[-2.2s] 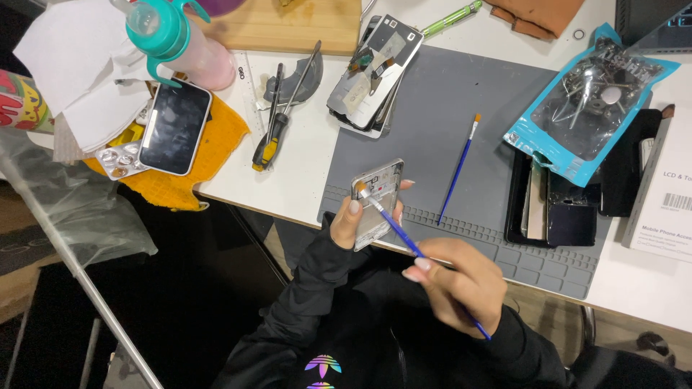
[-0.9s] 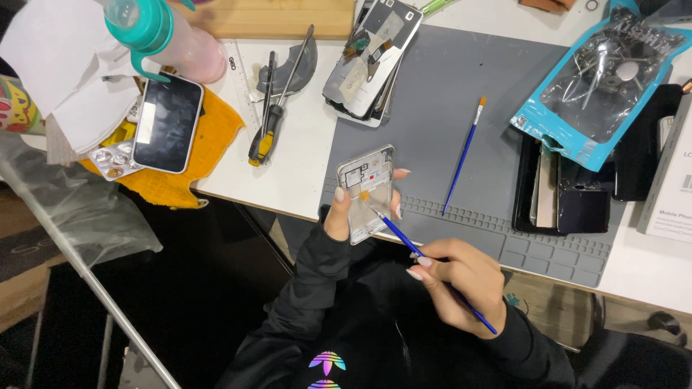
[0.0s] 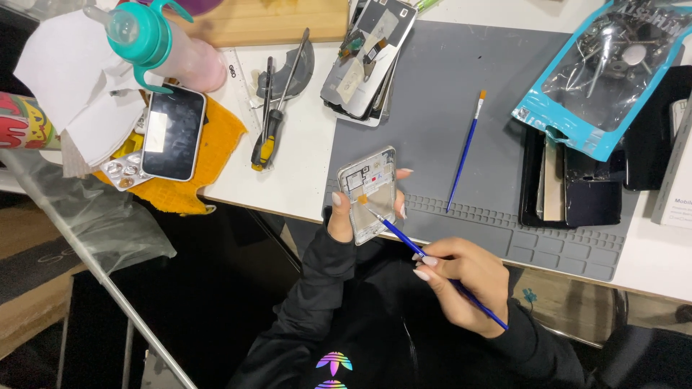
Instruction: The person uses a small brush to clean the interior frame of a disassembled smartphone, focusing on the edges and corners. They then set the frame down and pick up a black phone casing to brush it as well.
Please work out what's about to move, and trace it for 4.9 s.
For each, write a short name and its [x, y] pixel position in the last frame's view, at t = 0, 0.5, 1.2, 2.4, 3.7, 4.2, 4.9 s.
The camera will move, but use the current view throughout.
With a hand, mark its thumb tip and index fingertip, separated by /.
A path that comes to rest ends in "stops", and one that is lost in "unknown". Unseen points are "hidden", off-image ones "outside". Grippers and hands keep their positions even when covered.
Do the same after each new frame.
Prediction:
larger blue brush: [432, 261] [432, 252] [439, 249] [416, 263] [419, 272] [436, 252] [426, 279]
left hand: [335, 195]/[407, 172] [336, 195]/[407, 174] [334, 192]/[405, 175] [326, 183]/[401, 170] stops
right hand: [422, 267]/[435, 276] [417, 254]/[437, 268] [424, 246]/[443, 261] [402, 267]/[413, 271] [405, 272]/[417, 282] [420, 250]/[426, 257] [409, 277]/[423, 289]

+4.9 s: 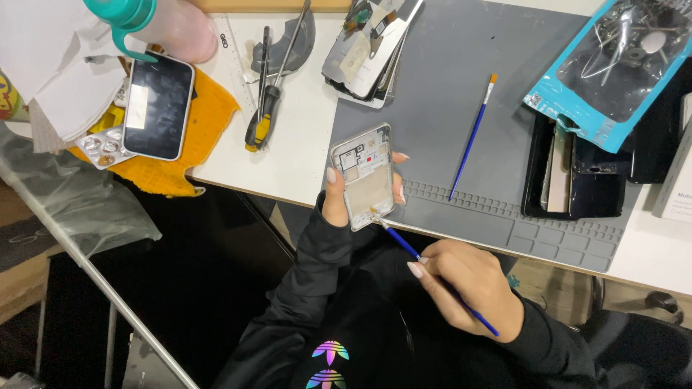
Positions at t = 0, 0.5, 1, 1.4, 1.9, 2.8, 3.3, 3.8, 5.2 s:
gold Samsung phone frame: [363, 176] [364, 176] [363, 176] [356, 175] [396, 173] [406, 177] [352, 100] [370, 19] [366, 26]
larger blue brush: [434, 270] [425, 273] [416, 265] [472, 266] [526, 260] [477, 229] [528, 217] [525, 216] [490, 170]
left hand: [328, 170]/[403, 159] [327, 169]/[401, 160] [325, 168]/[401, 159] [317, 165]/[395, 155] [414, 201]/[380, 163] [377, 182]/[391, 185] [323, 100]/[345, 96] [357, 4]/[347, 2] [406, 210]/[411, 197]
right hand: [416, 268]/[430, 280] [408, 271]/[429, 282] [399, 273]/[418, 277] [464, 266]/[469, 274] [536, 256]/[538, 265] [474, 237]/[474, 232] [534, 215]/[529, 219] [543, 217]/[526, 213] unknown

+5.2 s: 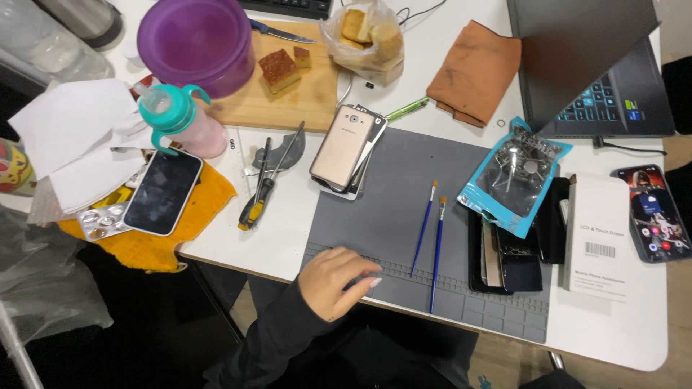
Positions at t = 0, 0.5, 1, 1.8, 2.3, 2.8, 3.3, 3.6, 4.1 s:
black phone screen assembly: [520, 256] [520, 256] [520, 256] [520, 256] [516, 242] [523, 245] [536, 246] [538, 262] [519, 261]
left hand: [375, 280]/[378, 270] [450, 281]/[446, 274] [487, 271]/[482, 259] [459, 269]/[471, 262] [354, 273]/[471, 231] [386, 234]/[386, 217] [400, 246]/[404, 239] [406, 250]/[411, 245] [425, 263]/[430, 256]

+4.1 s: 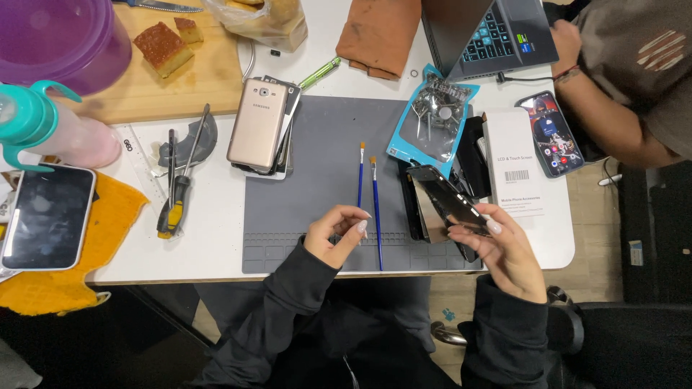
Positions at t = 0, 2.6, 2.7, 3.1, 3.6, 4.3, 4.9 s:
larger blue brush: [376, 213] [376, 213] [376, 213] [381, 207] [415, 197] [410, 219] [399, 235]
black phone screen assembly: [449, 201] [297, 223] [296, 221] [297, 219] [298, 221] [299, 220] [306, 222]
left hand: [363, 225]/[367, 217] [260, 221]/[327, 208] [259, 223]/[323, 210] [260, 217]/[322, 209] [262, 216]/[323, 209] [262, 217]/[323, 207] [268, 224]/[331, 210]

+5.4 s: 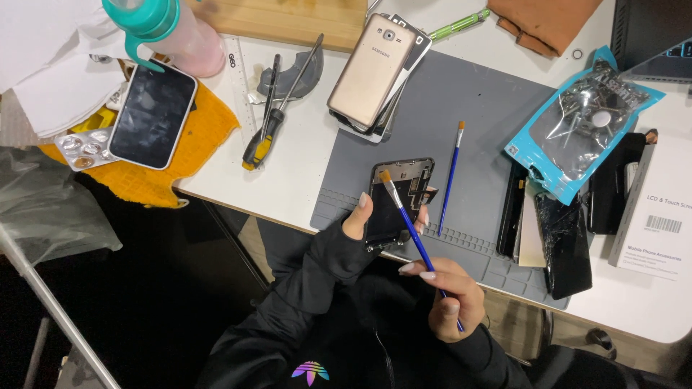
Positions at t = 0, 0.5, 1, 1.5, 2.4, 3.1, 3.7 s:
larger blue brush: [423, 251] [426, 256] [450, 261] [474, 283] [502, 287] [485, 282] [471, 196]
black phone screen assembly: [396, 202] [395, 203] [391, 209] [400, 211] [407, 218] [390, 197] [384, 197]
left hand: [363, 195]/[429, 193] [365, 202]/[429, 189] [362, 222]/[421, 191] [378, 231]/[422, 193] [384, 237]/[427, 219] [348, 178]/[431, 202] [347, 184]/[416, 194]
right hand: [452, 302]/[428, 279] [471, 307]/[439, 311] [496, 323]/[449, 301] [513, 333]/[461, 307] [483, 268]/[491, 266] [454, 255]/[452, 261] [450, 204]/[464, 204]

